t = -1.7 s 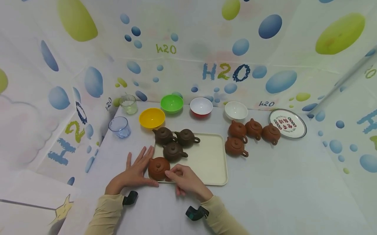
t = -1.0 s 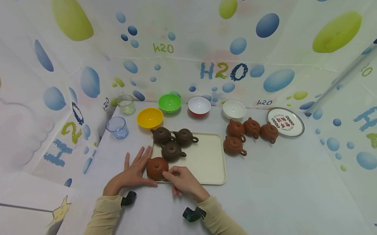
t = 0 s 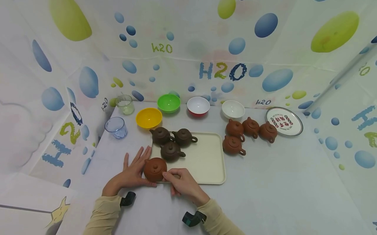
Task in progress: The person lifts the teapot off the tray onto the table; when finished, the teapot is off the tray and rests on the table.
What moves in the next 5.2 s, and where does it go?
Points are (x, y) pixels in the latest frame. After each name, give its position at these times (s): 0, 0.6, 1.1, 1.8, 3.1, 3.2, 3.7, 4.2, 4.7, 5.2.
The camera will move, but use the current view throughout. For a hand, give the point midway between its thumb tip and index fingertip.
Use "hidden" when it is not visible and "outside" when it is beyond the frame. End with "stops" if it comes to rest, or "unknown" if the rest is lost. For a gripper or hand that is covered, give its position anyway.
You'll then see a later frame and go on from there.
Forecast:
reddish-brown clay teapot: (156, 169) (163, 175) (209, 189) (261, 165) (253, 146) stops
right hand: (158, 178) (168, 183) (215, 198) (264, 176) (252, 153) (253, 154) (254, 153) (255, 153) (261, 158) (255, 161)

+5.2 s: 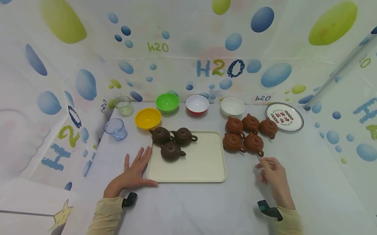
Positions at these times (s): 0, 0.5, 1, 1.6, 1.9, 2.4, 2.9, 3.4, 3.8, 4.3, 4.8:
right hand: (255, 158) (205, 155) (174, 154) stops

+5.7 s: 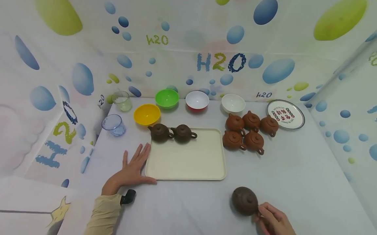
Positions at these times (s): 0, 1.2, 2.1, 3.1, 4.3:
dark brown clay teapot: (245, 201) (275, 146) stops
right hand: (252, 209) (275, 152) (279, 151) (284, 157) (217, 141)

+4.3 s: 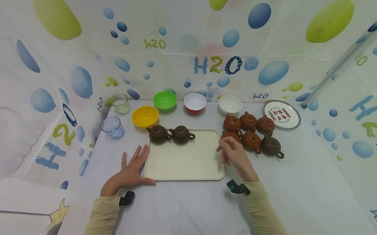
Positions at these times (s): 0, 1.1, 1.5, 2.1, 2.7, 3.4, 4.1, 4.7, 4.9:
dark brown clay teapot: (181, 134) (181, 134) (180, 134) (180, 134) (180, 134) (185, 133) (191, 138) (235, 154) (236, 156)
right hand: (215, 141) (183, 139) (184, 139) (184, 139) (184, 140) (187, 139) (196, 147) (242, 161) (244, 162)

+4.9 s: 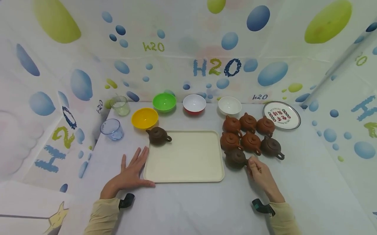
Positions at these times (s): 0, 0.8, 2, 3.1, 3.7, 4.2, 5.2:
right hand: (244, 164) (242, 165) (250, 174) (165, 137) (162, 140) stops

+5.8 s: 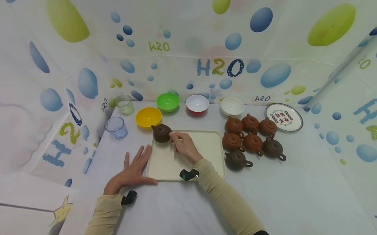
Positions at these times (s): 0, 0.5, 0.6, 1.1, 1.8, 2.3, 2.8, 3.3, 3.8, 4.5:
dark brown clay teapot: (162, 133) (169, 152) (173, 156) (212, 176) (270, 177) (266, 164) (264, 165) stops
right hand: (165, 138) (176, 156) (180, 160) (220, 182) (276, 188) (273, 173) (270, 174) (269, 173) stops

